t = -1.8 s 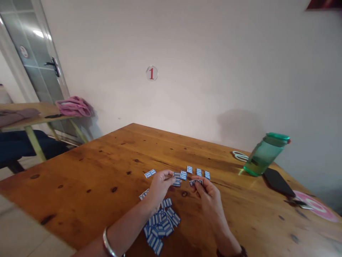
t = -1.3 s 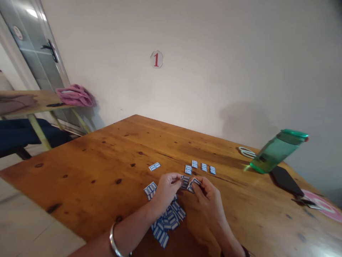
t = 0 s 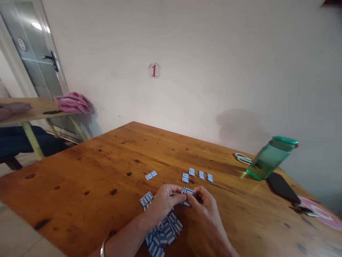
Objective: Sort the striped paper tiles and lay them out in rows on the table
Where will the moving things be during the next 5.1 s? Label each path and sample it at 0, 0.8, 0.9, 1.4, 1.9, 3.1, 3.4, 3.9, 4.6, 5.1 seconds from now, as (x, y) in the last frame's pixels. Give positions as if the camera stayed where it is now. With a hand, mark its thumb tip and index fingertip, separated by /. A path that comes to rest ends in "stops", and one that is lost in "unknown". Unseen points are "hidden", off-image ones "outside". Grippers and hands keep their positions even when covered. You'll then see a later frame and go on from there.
small stack of blue-striped paper tiles: (187, 195) (161, 168) (158, 164) (149, 158) (147, 162) (160, 170) (178, 191) (174, 186) (180, 191) (180, 193)
left hand: (191, 195)/(193, 196) (163, 168)/(162, 168) (161, 164)/(159, 164) (149, 161)/(147, 161) (147, 164)/(144, 164) (161, 170)/(159, 169) (180, 190)/(177, 191) (178, 184)/(176, 186) (183, 189)/(183, 193) (185, 191)/(185, 196)
right hand: (186, 191)/(193, 197) (178, 204)/(174, 209) (176, 206)/(172, 212) (177, 211)/(161, 203) (173, 211)/(154, 205) (172, 189)/(174, 181) (178, 188)/(183, 181) (182, 188)/(187, 194) stops

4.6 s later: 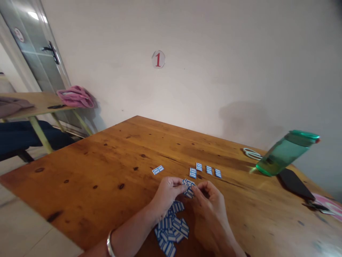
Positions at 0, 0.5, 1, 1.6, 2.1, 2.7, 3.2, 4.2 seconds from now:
small stack of blue-striped paper tiles: (189, 188) (190, 189) (190, 189) (188, 190) (189, 191) (186, 187) (165, 164) (169, 169)
left hand: (193, 186)/(193, 189) (196, 188)/(195, 193) (195, 187)/(194, 192) (192, 187)/(194, 193) (194, 188)/(195, 194) (191, 184)/(188, 187) (167, 163)/(165, 164) (172, 168)/(172, 168)
right hand: (192, 185)/(196, 192) (191, 186)/(195, 192) (191, 186)/(195, 191) (191, 186)/(194, 193) (190, 187)/(194, 193) (191, 186)/(191, 193) (186, 197)/(173, 198) (178, 192)/(180, 194)

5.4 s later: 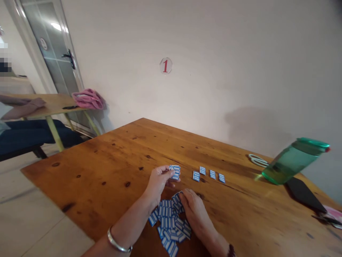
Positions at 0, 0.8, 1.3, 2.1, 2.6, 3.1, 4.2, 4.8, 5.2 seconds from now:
small stack of blue-striped paper tiles: (175, 172) (176, 174) (183, 181) (189, 187) (190, 187) (191, 189) (193, 188) (191, 189) (196, 185)
left hand: (177, 171)/(177, 172) (179, 173)/(178, 173) (185, 180)/(186, 183) (191, 186)/(192, 190) (193, 187)/(193, 191) (194, 189)/(193, 193) (192, 183)/(191, 188) (192, 187)/(189, 189) (189, 186)/(192, 184)
right hand: (181, 193)/(180, 204) (181, 190)/(180, 197) (193, 185)/(191, 186) (191, 185)/(195, 193) (191, 186)/(195, 193) (192, 187)/(195, 192) (193, 188)/(191, 188) (192, 188)/(190, 189) (196, 186)/(196, 189)

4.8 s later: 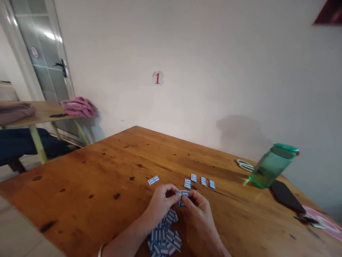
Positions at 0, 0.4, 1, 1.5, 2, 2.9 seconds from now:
small stack of blue-striped paper tiles: (183, 197) (187, 193) (190, 207) (189, 210) (191, 211) (193, 210)
left hand: (183, 196)/(181, 198) (181, 195)/(184, 193) outside/(180, 216) (184, 239)/(184, 203) (184, 243)/(183, 205) (185, 226)/(185, 198)
right hand: (183, 196)/(182, 197) (186, 194)/(187, 198) (190, 207)/(192, 214) (192, 212)/(189, 215) (193, 212)/(189, 215) (194, 210)/(191, 214)

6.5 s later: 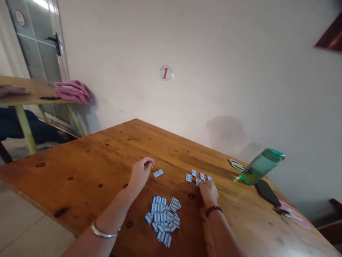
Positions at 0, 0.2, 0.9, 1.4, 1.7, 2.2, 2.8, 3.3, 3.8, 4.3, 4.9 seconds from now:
small stack of blue-striped paper tiles: (175, 204) (175, 204) (175, 204) (175, 204) (175, 203) (176, 206) (181, 197) (172, 169) (164, 167) (159, 170) (159, 171)
long blue-striped paper tile: (158, 173) (158, 173) (158, 173) (163, 183) stops
left hand: (152, 163)/(154, 164) (151, 163)/(154, 164) (150, 164)/(154, 164) (163, 178)/(165, 181) (157, 167)/(160, 169) (153, 206)/(159, 202) (179, 201)/(185, 196) (174, 168)/(174, 167) (164, 167)/(165, 166) (157, 162)/(163, 165) (153, 160)/(162, 164)
right hand: (199, 182)/(201, 185) (203, 183)/(202, 183) (200, 179)/(198, 183) (179, 197)/(174, 198) (176, 205)/(177, 201) (179, 203)/(178, 205) (180, 196)/(181, 202) (188, 189)/(183, 189) (169, 213)/(168, 221) (172, 198)/(168, 204) (161, 216)/(157, 215)

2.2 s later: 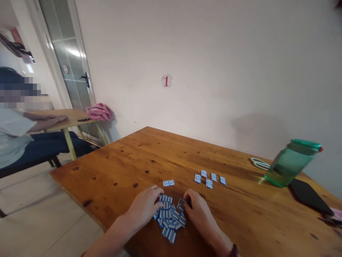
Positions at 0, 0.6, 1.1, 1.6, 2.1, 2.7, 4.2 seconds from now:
small stack of blue-striped paper tiles: (182, 204) (184, 195) (174, 167) (167, 166) (162, 169) (163, 170) (172, 174)
left hand: (159, 203)/(165, 200) (183, 199)/(189, 194) (177, 167)/(176, 166) (169, 167)/(169, 166) (162, 163)/(167, 165) (158, 161)/(166, 164) (172, 171)/(175, 172)
right hand: (186, 203)/(184, 204) (183, 194)/(186, 201) (192, 187)/(189, 188) (173, 211)/(173, 218) (177, 197)/(174, 202) (167, 213)/(163, 212) (181, 210)/(177, 206)

